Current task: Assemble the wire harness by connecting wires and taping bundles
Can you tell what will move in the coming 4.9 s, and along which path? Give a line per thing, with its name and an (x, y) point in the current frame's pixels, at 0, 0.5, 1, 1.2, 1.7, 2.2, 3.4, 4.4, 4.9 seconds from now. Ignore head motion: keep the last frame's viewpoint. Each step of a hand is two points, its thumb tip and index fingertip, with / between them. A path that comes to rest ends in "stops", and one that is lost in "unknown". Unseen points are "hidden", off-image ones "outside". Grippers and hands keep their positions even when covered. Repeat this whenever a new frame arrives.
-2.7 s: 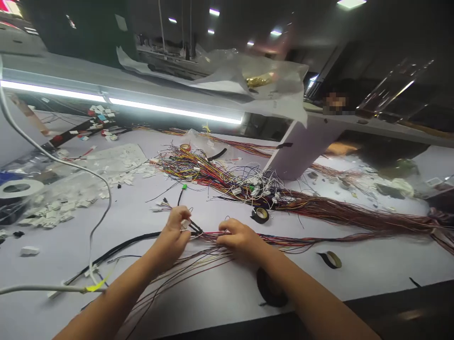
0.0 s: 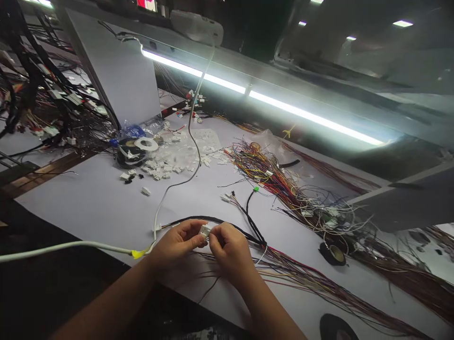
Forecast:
white plastic connector: (205, 232) (206, 235) (201, 212) (212, 201) (223, 195) (223, 195) (221, 190) (217, 215) (217, 211)
branched multicolored wire harness: (268, 249) (271, 247) (272, 245) stops
left hand: (205, 238)/(208, 226) (207, 240)/(208, 228) (205, 216)/(200, 206) (216, 205)/(211, 196) (229, 197)/(223, 190) (230, 198)/(223, 190) (225, 194)/(221, 186) (217, 210)/(217, 209) (215, 210)/(218, 204)
right hand: (214, 238)/(212, 242) (214, 239)/(211, 241) (253, 291)/(244, 289) (282, 292)/(272, 273) (310, 276)/(299, 273) (307, 276)/(299, 272) (253, 249)/(252, 253) (226, 212)/(223, 213) (231, 214)/(229, 219)

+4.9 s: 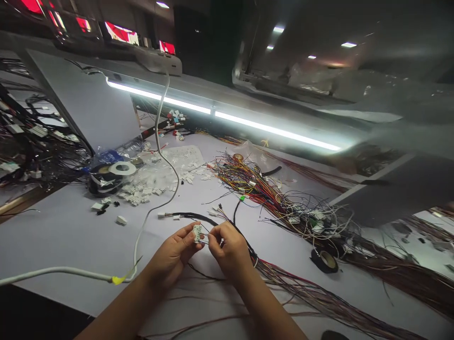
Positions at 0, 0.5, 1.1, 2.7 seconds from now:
white plastic connector: (198, 234) (200, 233) (200, 237) (183, 228)
large black tape roll: (294, 337) hidden hidden outside
left hand: (196, 233)/(200, 225) (199, 237)/(201, 226) (199, 238)/(201, 228) (188, 219)/(187, 216)
right hand: (213, 235)/(211, 241) (214, 238)/(212, 243) (208, 240)/(206, 244) outside

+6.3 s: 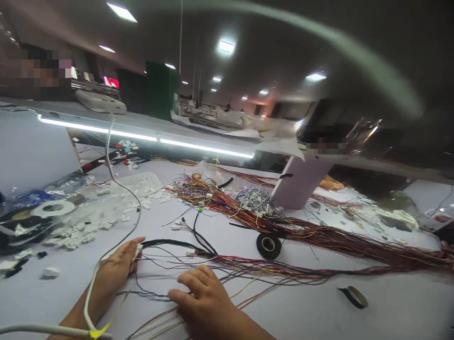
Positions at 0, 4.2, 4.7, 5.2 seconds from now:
white plastic connector: (138, 250) hidden hidden (137, 240)
right hand: (178, 306)/(172, 295) (249, 264)/(242, 253) (258, 262)/(257, 264) (231, 258)/(228, 259)

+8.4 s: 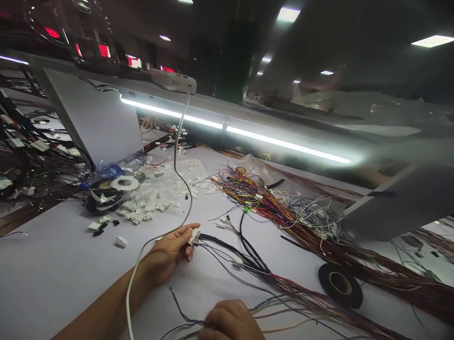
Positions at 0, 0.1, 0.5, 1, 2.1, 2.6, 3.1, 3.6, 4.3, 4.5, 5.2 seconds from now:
white plastic connector: (194, 236) (195, 239) (193, 236) (194, 236) (193, 233) (195, 236) (195, 235) (197, 240) (200, 241) stops
left hand: (193, 231)/(198, 227) (195, 233)/(200, 228) (194, 232)/(198, 227) (194, 233)/(198, 228) (194, 231)/(198, 223) (194, 233)/(198, 224) (195, 234)/(199, 226) (195, 237)/(201, 228) (199, 238)/(204, 232) (200, 240)/(204, 232) (201, 242)/(205, 235)

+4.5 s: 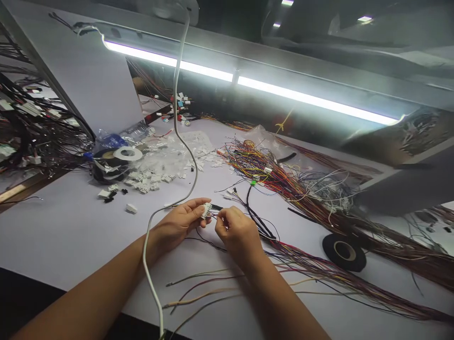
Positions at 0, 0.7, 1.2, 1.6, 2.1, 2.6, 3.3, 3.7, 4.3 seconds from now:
white plastic connector: (206, 211) (206, 212) (208, 216) (201, 208) (197, 205) (198, 199) (196, 202) (197, 200) (203, 206)
left hand: (206, 209)/(210, 202) (207, 210)/(211, 204) (210, 215)/(213, 209) (203, 205)/(206, 200) (202, 207)/(201, 198) (201, 205)/(200, 196) (203, 203)/(199, 193) (198, 201)/(201, 192) (201, 205)/(206, 200)
right hand: (223, 217)/(219, 220) (220, 217)/(218, 221) (214, 218)/(213, 223) (220, 220)/(215, 215) (278, 260)/(273, 260) (281, 296)/(278, 297) (211, 289)/(216, 291) (223, 214)/(214, 211) (218, 211)/(212, 210)

